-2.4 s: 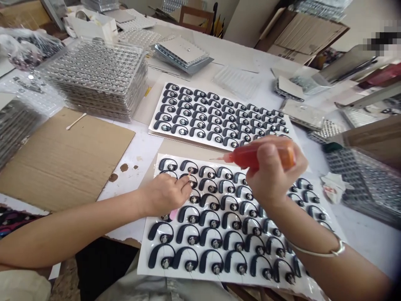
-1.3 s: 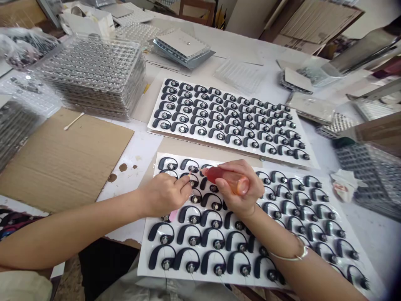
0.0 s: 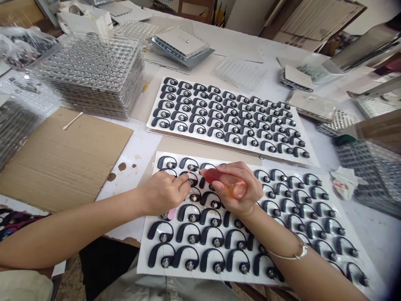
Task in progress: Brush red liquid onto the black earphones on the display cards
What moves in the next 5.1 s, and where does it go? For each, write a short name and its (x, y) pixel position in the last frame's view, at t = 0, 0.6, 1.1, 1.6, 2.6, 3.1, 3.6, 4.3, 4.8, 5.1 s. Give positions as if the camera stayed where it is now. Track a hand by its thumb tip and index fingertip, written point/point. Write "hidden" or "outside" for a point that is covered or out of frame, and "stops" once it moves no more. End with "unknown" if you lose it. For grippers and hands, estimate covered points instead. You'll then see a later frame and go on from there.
squeeze bottle of red liquid: (224, 181) (224, 181) (224, 182) (224, 183) (223, 182) (221, 183) (216, 188) (214, 190) (294, 137) (328, 144)
small pink brush: (174, 207) (175, 206) (174, 205) (174, 203) (173, 187) (171, 182) (164, 168) (162, 160) (158, 154) (183, 175)
left hand: (187, 186)/(186, 185) (186, 186)/(186, 185) (185, 185)/(186, 185) (182, 184)/(184, 185) (181, 180)/(186, 178) (181, 178)/(187, 178) (178, 166)/(183, 163) (178, 161)/(179, 158) (175, 156)/(172, 153) (196, 175)/(200, 171)
right hand: (212, 181)/(221, 170) (211, 181)/(221, 169) (212, 181)/(221, 170) (212, 182)/(220, 171) (213, 183)/(218, 171) (211, 184)/(216, 171) (203, 193)/(209, 178) (202, 194)/(207, 179) (338, 118)/(283, 133) (334, 133)/(313, 142)

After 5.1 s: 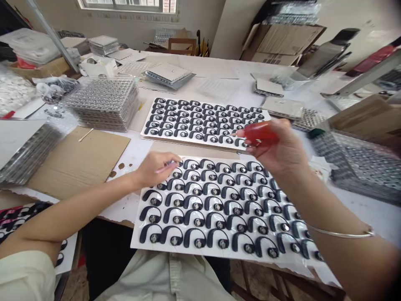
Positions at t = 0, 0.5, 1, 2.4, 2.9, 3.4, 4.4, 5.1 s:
squeeze bottle of red liquid: (261, 133) (224, 153) (215, 161) (213, 164) (213, 164) (233, 152) (217, 171) (215, 170)
small pink brush: (167, 167) (181, 194) (182, 198) stops
left hand: (177, 166)/(181, 164) (190, 179)/(192, 179) (191, 183)/(192, 181) stops
right hand: (260, 125)/(253, 133) (218, 147)/(218, 148) (207, 159)/(210, 155) (204, 165)/(209, 156) (204, 164)/(210, 157) (227, 152)/(228, 145) (210, 171)/(214, 161) (208, 171)/(211, 162)

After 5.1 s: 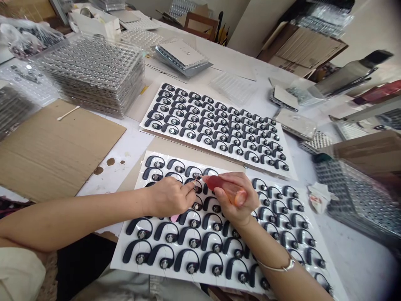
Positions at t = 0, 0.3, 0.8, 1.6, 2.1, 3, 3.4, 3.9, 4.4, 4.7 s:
squeeze bottle of red liquid: (225, 188) (226, 189) (225, 193) (227, 193) (227, 194) stops
small pink brush: (178, 211) (178, 210) (178, 210) (178, 210) (177, 208) (177, 206) (177, 202) (177, 190) stops
left hand: (190, 194)/(190, 192) (189, 193)/(189, 192) (189, 193)/(190, 192) (189, 193)/(191, 191) (187, 191)/(191, 191) (185, 190)/(190, 190) (185, 187)/(190, 188) (186, 183)/(195, 182) stops
right hand: (214, 186)/(223, 177) (215, 186)/(224, 178) (214, 188)/(224, 181) (215, 190)/(227, 182) (215, 190)/(227, 183) (213, 193)/(226, 185) (214, 193)/(225, 185) (214, 193)/(224, 184) (213, 193)/(222, 185) (216, 194)/(226, 185)

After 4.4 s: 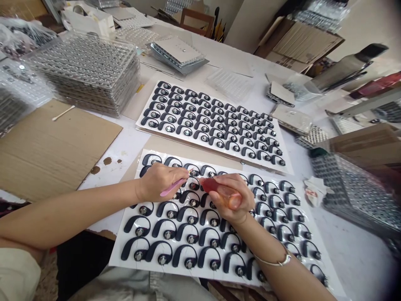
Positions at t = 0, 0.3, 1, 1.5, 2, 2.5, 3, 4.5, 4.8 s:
squeeze bottle of red liquid: (221, 191) (223, 192) (221, 192) (219, 192) (219, 191) (280, 157) (331, 162) (219, 196) (219, 196)
small pink brush: (174, 186) (174, 186) (174, 185) (174, 185) (174, 184) (170, 181) (178, 199) (174, 227) (174, 227)
left hand: (184, 179)/(191, 179) (184, 180)/(191, 178) (183, 180)/(190, 178) (183, 179)/(190, 177) (183, 179)/(190, 178) (182, 178)/(189, 175) (188, 193)/(193, 194) (186, 207)/(183, 205) (185, 208)/(184, 205)
right hand: (210, 190)/(218, 181) (213, 190)/(222, 181) (210, 191)/(218, 180) (207, 191)/(215, 180) (206, 191)/(214, 180) (312, 142)/(281, 149) (361, 146)/(324, 156) (206, 190)/(214, 186) (206, 191)/(214, 185)

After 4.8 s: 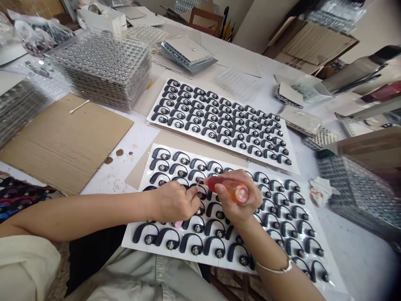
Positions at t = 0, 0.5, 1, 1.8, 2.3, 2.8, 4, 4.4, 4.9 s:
small pink brush: (182, 217) (183, 216) (183, 216) (182, 216) (181, 215) (181, 215) (180, 205) (180, 201) (181, 195)
left hand: (193, 199)/(191, 197) (193, 199)/(193, 197) (194, 198)/(195, 195) (192, 198)/(193, 196) (192, 198)/(192, 196) (193, 198)/(193, 196) (185, 192)/(192, 192) (186, 190)/(191, 192) (188, 189)/(193, 190)
right hand: (214, 183)/(223, 178) (215, 182)/(224, 178) (216, 182)/(224, 178) (220, 184)/(229, 179) (219, 184)/(226, 180) (219, 184)/(228, 181) stops

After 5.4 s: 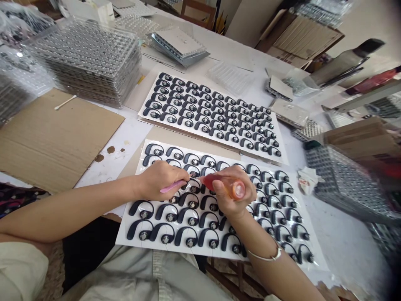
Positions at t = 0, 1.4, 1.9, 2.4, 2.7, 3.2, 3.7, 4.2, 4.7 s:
squeeze bottle of red liquid: (224, 185) (223, 188) (221, 187) (220, 186) (225, 185) (244, 182) (265, 178) (286, 175) (254, 202)
small pink brush: (175, 185) (172, 178) (172, 177) (172, 176) (171, 176) (164, 154) (163, 151) (172, 177) (164, 219)
left hand: (183, 182)/(189, 182) (183, 175)/(188, 173) (183, 174)/(189, 173) (183, 174)/(189, 173) (182, 172)/(188, 171) (181, 159)/(180, 157) (179, 157)/(176, 154) (186, 180)/(191, 178) (181, 204)/(184, 202)

